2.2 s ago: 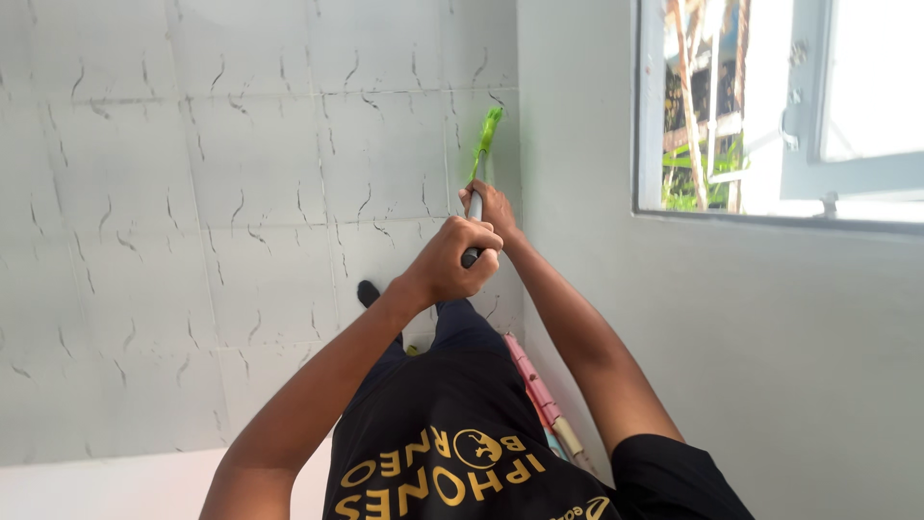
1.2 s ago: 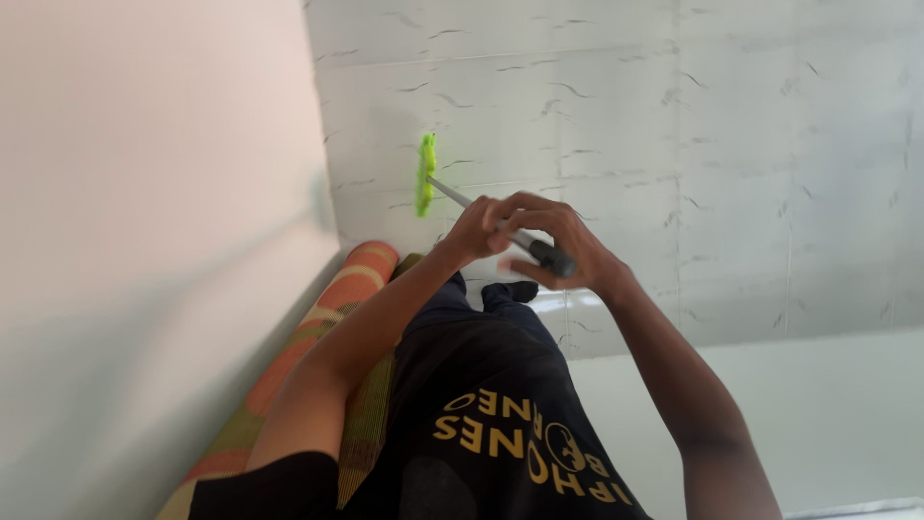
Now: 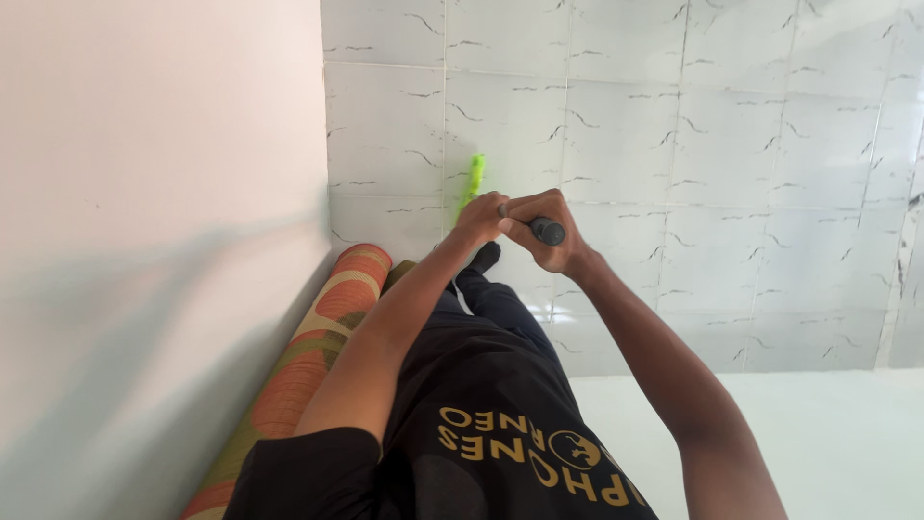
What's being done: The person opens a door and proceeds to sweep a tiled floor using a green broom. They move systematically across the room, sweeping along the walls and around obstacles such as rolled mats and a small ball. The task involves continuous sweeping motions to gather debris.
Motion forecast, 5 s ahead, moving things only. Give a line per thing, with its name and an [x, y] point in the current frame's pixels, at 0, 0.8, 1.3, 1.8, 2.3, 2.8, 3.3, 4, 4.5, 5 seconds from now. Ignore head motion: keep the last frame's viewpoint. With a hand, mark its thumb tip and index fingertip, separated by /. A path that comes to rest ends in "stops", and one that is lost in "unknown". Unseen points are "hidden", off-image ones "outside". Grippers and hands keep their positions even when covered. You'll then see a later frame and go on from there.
green broom with gray handle: [475, 189] [417, 184] [527, 159] [395, 166] [384, 125] [466, 77] [308, 90] [403, 38] [338, 14] [322, 1]
left hand: [505, 213]/[507, 211] [455, 196]/[452, 185] [541, 178]/[532, 175] [443, 173]/[430, 167] [428, 148]/[424, 148] [474, 138]/[472, 125] [387, 118]/[383, 117] [428, 105]/[426, 102] [390, 74]/[391, 75] [379, 47]/[379, 52]
right hand: [503, 219]/[534, 237] [450, 210]/[472, 223] [562, 178]/[573, 194] [472, 188]/[482, 198] [405, 155]/[429, 174] [403, 111]/[414, 129] [377, 80]/[396, 110] [340, 53]/[363, 80] [327, 26]/[366, 59] outside/[378, 11]

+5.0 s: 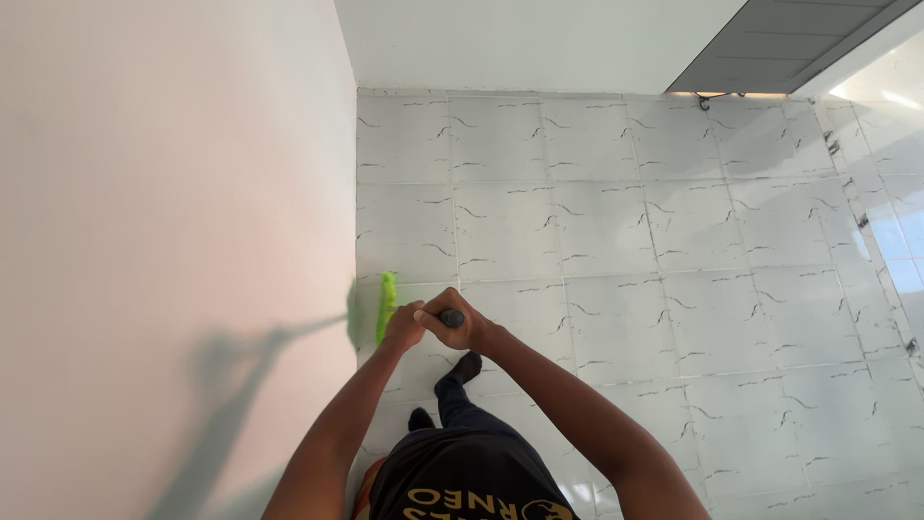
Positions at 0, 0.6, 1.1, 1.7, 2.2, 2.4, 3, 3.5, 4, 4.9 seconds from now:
green broom with gray handle: [390, 305] [476, 246] [411, 233] [457, 220] [477, 177] [425, 171] [403, 171] [433, 143] [361, 152] [438, 99]
left hand: [425, 314]/[424, 315] [489, 285]/[484, 280] [429, 270]/[427, 269] [479, 252]/[472, 251] [484, 224]/[476, 225] [450, 213]/[447, 213] [431, 213]/[426, 216] [458, 194]/[457, 192] [407, 191]/[406, 190] [457, 150]/[452, 154]
right hand: [420, 316]/[445, 331] [464, 258]/[482, 275] [436, 247]/[461, 261] [472, 222]/[490, 240] [456, 192]/[472, 209] [438, 178]/[453, 196] [395, 172]/[413, 189] [419, 137]/[427, 151] [392, 113]/[414, 124] [418, 88]/[422, 96]

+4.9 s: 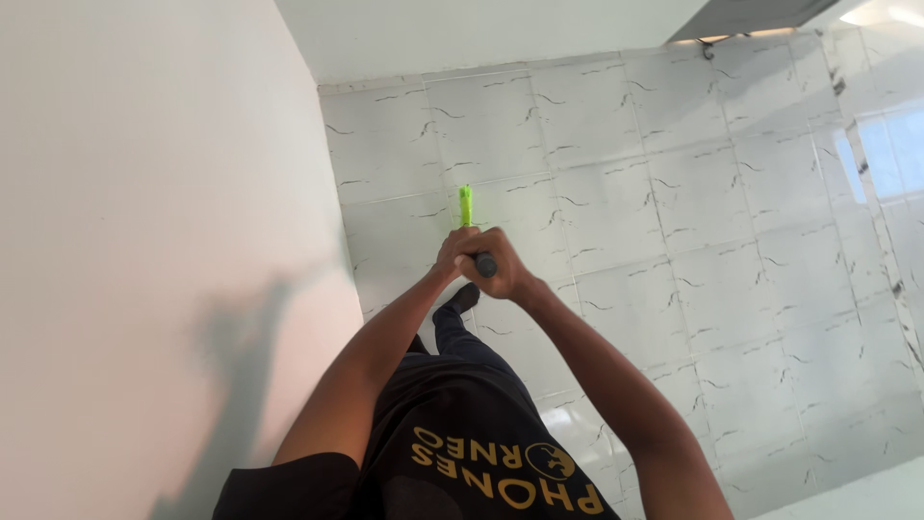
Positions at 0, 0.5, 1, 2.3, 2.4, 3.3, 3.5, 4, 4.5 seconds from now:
green broom with gray handle: [466, 218] [388, 212] [452, 183] [462, 120] [473, 113] [374, 64] [403, 61] [453, 26] [371, 16]
left hand: [485, 246]/[478, 247] [431, 232]/[421, 229] [481, 215]/[475, 214] [482, 169]/[474, 168] [485, 152]/[483, 158] [399, 135]/[397, 131] [427, 129]/[420, 124] [475, 91]/[472, 95] [405, 92]/[403, 87]
right hand: [462, 261]/[467, 269] [422, 210]/[444, 227] [468, 197]/[483, 216] [475, 131]/[487, 146] [471, 125]/[492, 145] [390, 71]/[421, 86] [387, 58]/[407, 76] [436, 6]/[448, 27] [414, 11]/[439, 30]

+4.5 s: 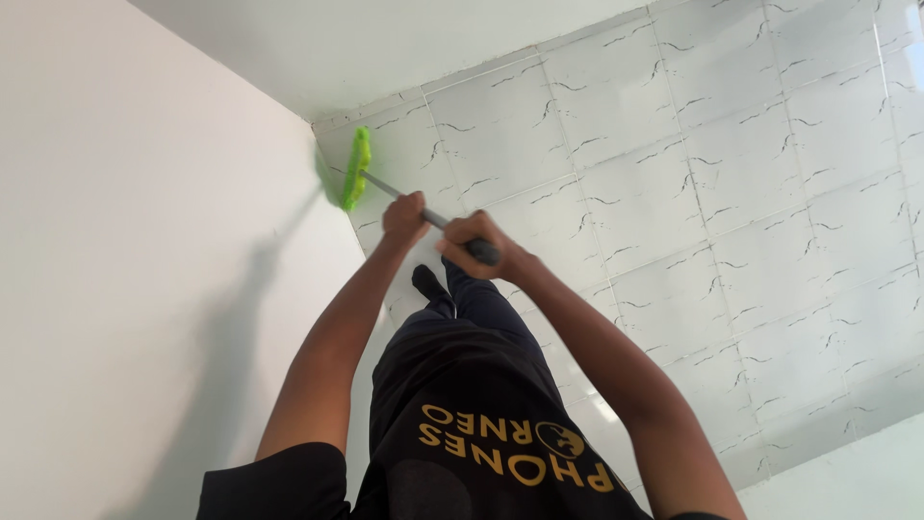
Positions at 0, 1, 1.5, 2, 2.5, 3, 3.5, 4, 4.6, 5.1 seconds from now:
green broom with gray handle: [381, 185] [460, 91] [356, 83] [353, 47] [442, 21] [419, 22] [465, 33] [547, 18] [544, 22] [641, 33]
left hand: [425, 214]/[421, 207] [507, 132]/[503, 124] [416, 126]/[415, 114] [409, 107]/[412, 98] [472, 106]/[481, 99] [462, 104]/[468, 97] [475, 113]/[484, 104] [529, 101]/[542, 97] [514, 98]/[526, 93] [597, 110]/[602, 104]
right hand: [441, 245]/[472, 260] [521, 69]/[550, 101] [457, 29]/[480, 70] outside/[428, 41] [490, 11]/[483, 61] [522, 15]/[503, 61] [514, 35]/[516, 79] [599, 29]/[582, 74] [569, 43]/[566, 83] [653, 34]/[640, 68]

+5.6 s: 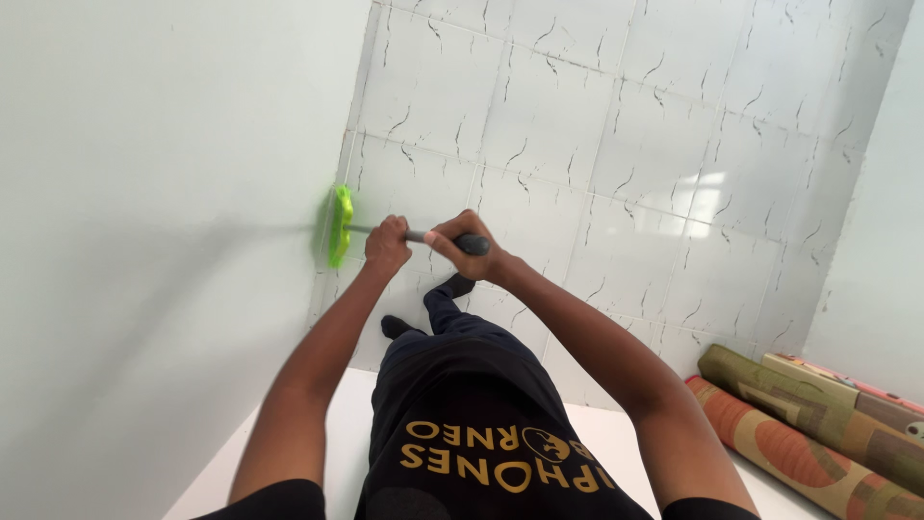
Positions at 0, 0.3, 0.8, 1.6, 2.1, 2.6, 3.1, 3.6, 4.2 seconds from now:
green broom with gray handle: [360, 228] [391, 211] [447, 148] [416, 189] [482, 148] [488, 140] [504, 251] [474, 259] [518, 203]
left hand: [403, 243]/[403, 232] [429, 227]/[428, 219] [475, 181]/[469, 179] [443, 211]/[436, 213] [473, 195]/[471, 173] [499, 218]/[510, 211] [478, 260]/[452, 244] [459, 259]/[454, 248] [498, 206]/[469, 193]
right hand: [427, 234]/[460, 259] [438, 216]/[471, 241] [474, 180]/[505, 208] [448, 207]/[482, 229] [458, 208]/[481, 218] [461, 181]/[465, 176] [451, 252]/[455, 259] [424, 239]/[425, 242] [462, 184]/[462, 184]

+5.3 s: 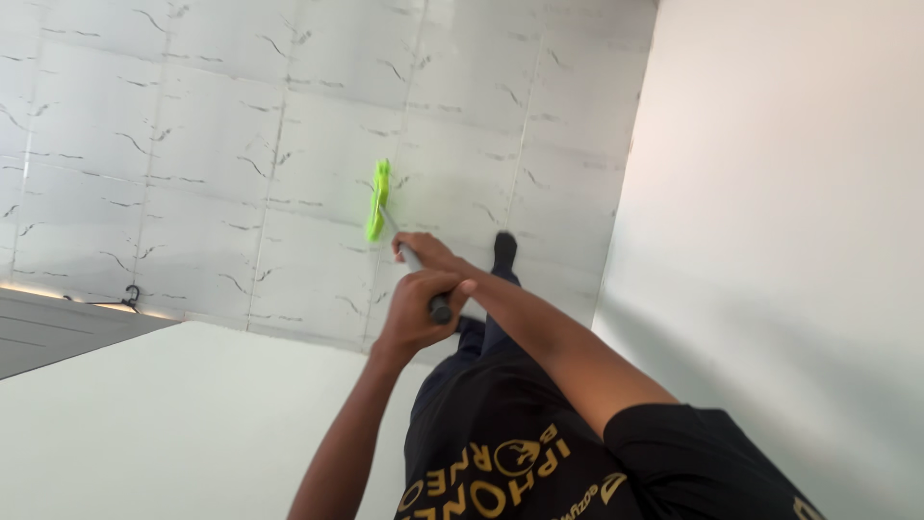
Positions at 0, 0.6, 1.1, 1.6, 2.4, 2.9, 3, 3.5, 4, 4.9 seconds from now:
green broom with gray handle: [388, 220] [551, 148] [500, 139] [455, 96] [523, 58] outside outside outside outside outside
left hand: [472, 283]/[458, 299] [548, 194]/[531, 217] [552, 150]/[544, 174] [546, 114]/[508, 150] [556, 57]/[541, 92] outside/[447, 18] outside outside/[457, 3] outside outside
right hand: [400, 254]/[399, 258] [526, 203]/[522, 199] [484, 195]/[481, 196] [431, 161]/[447, 165] [494, 122]/[509, 135] [392, 68]/[405, 82] [396, 65]/[405, 76] [484, 70]/[496, 71] [404, 26]/[412, 35] [529, 1]/outside

